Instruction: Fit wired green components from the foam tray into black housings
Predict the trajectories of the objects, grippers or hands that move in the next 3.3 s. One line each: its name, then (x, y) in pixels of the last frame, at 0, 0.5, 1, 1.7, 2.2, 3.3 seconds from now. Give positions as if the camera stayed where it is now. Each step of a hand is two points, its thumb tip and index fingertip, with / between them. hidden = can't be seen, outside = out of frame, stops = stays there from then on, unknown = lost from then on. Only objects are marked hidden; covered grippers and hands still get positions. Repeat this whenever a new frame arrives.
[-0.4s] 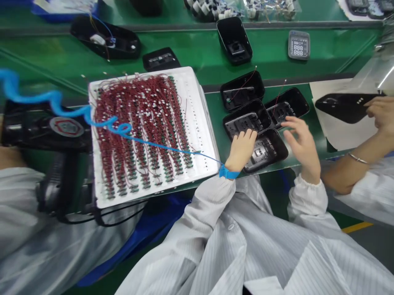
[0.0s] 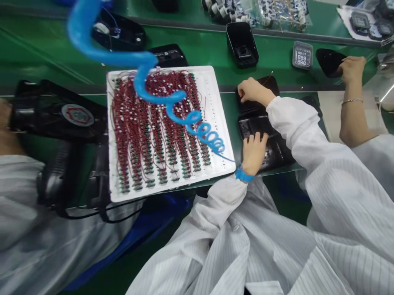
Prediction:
green component with red wire: hidden (214, 151) (214, 151) (210, 142) (231, 172) (253, 149)
left hand: (260, 143)/(265, 134) (255, 146)/(260, 137) (264, 167)/(274, 157) (222, 202)/(234, 194) (211, 201)/(217, 188) (255, 158)/(259, 145)

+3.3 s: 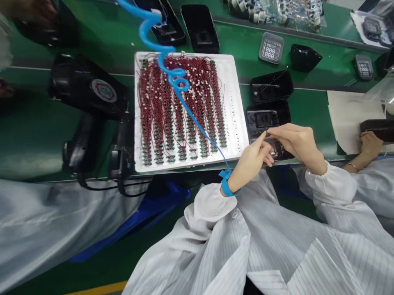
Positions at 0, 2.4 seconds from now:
green component with red wire: (268, 134) (257, 113)
left hand: (268, 144)/(272, 133) (247, 119)/(244, 120)
right hand: (273, 134)/(265, 134) (289, 119)/(276, 115)

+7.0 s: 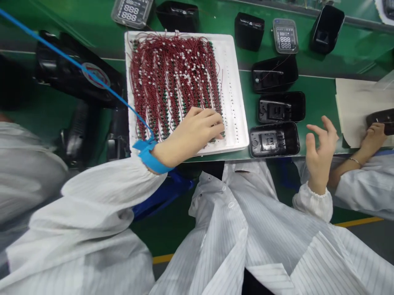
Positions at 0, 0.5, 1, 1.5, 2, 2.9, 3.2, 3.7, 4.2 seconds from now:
green component with red wire: hidden hidden hidden hidden (286, 157) (281, 142) (285, 111) (265, 102) (265, 103)
left hand: (222, 133)/(220, 137) (218, 128)/(222, 139) (226, 146)/(234, 156) (276, 170)/(276, 173) (263, 171)/(279, 176) (277, 141)/(269, 151) (286, 117)/(275, 124) (261, 109)/(265, 104) (252, 115)/(258, 112)
right hand: (309, 134)/(305, 127) (290, 147)/(283, 143) (284, 158)/(280, 149) (268, 178)/(264, 170) (293, 155)/(283, 156) (284, 144)/(274, 147) (286, 115)/(279, 113) (269, 108)/(266, 106) (265, 111)/(263, 111)

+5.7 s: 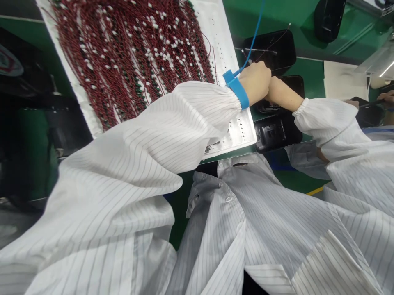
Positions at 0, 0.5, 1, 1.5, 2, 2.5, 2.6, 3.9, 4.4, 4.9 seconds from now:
black plastic housing: (283, 93) (283, 93) (283, 93) (286, 95) (312, 78) (329, 77) stops
black plastic housing: outside outside outside outside outside outside outside outside outside (304, 52)
green component with red wire: hidden hidden (262, 98) (264, 100) (293, 82) (314, 83) (328, 84) hidden hidden hidden
green component with red wire: hidden hidden hidden hidden hidden hidden hidden (277, 132) (283, 127) (298, 138)
right hand: (261, 97)/(264, 98) (254, 98)/(260, 97) (284, 87)/(287, 90) (294, 95)/(298, 95) (325, 73)/(331, 77) (311, 96)/(309, 93) (288, 123)/(284, 115) (279, 133)/(280, 134) (283, 129)/(284, 130) (298, 139)/(301, 140)

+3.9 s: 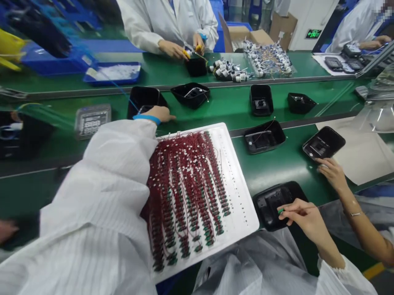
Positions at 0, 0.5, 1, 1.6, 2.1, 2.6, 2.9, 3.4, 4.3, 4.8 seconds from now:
black plastic housing: (280, 205) (280, 205) (280, 205) (280, 205) (280, 205) (280, 205) (284, 199) (283, 199) (298, 206) (332, 153)
black plastic housing: (146, 101) (195, 128) (278, 174) (287, 161) (283, 164) stops
green component with red wire: (281, 212) (284, 202) (299, 205) (292, 214) (260, 204) (264, 197) (267, 195) (262, 202) (273, 208) (304, 150)
right hand: (282, 215)/(284, 215) (288, 205)/(289, 206) (308, 215)/(311, 216) (305, 220)/(304, 220) (270, 208)/(266, 212) (269, 204)/(268, 202) (273, 206)/(269, 207) (301, 196)/(298, 185) (323, 208)/(314, 212) (358, 161)/(347, 156)

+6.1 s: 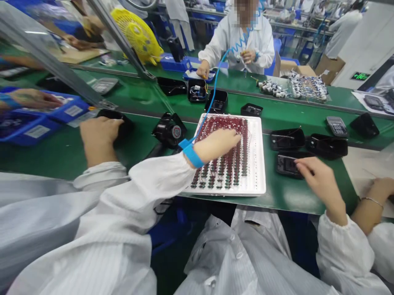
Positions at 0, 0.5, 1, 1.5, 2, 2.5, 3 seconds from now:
black plastic housing: (217, 101) (215, 98) (212, 94) (209, 88) (207, 146) (210, 149) (210, 149)
green component with red wire: hidden (245, 176) (241, 174) (243, 171) (247, 169) (261, 194) (291, 198)
right hand: (298, 163)/(293, 163) (248, 175)/(243, 178) (236, 178)/(239, 178) (243, 169)/(241, 171) (248, 166)/(246, 170) (264, 191)/(267, 194) (296, 199)/(292, 201)

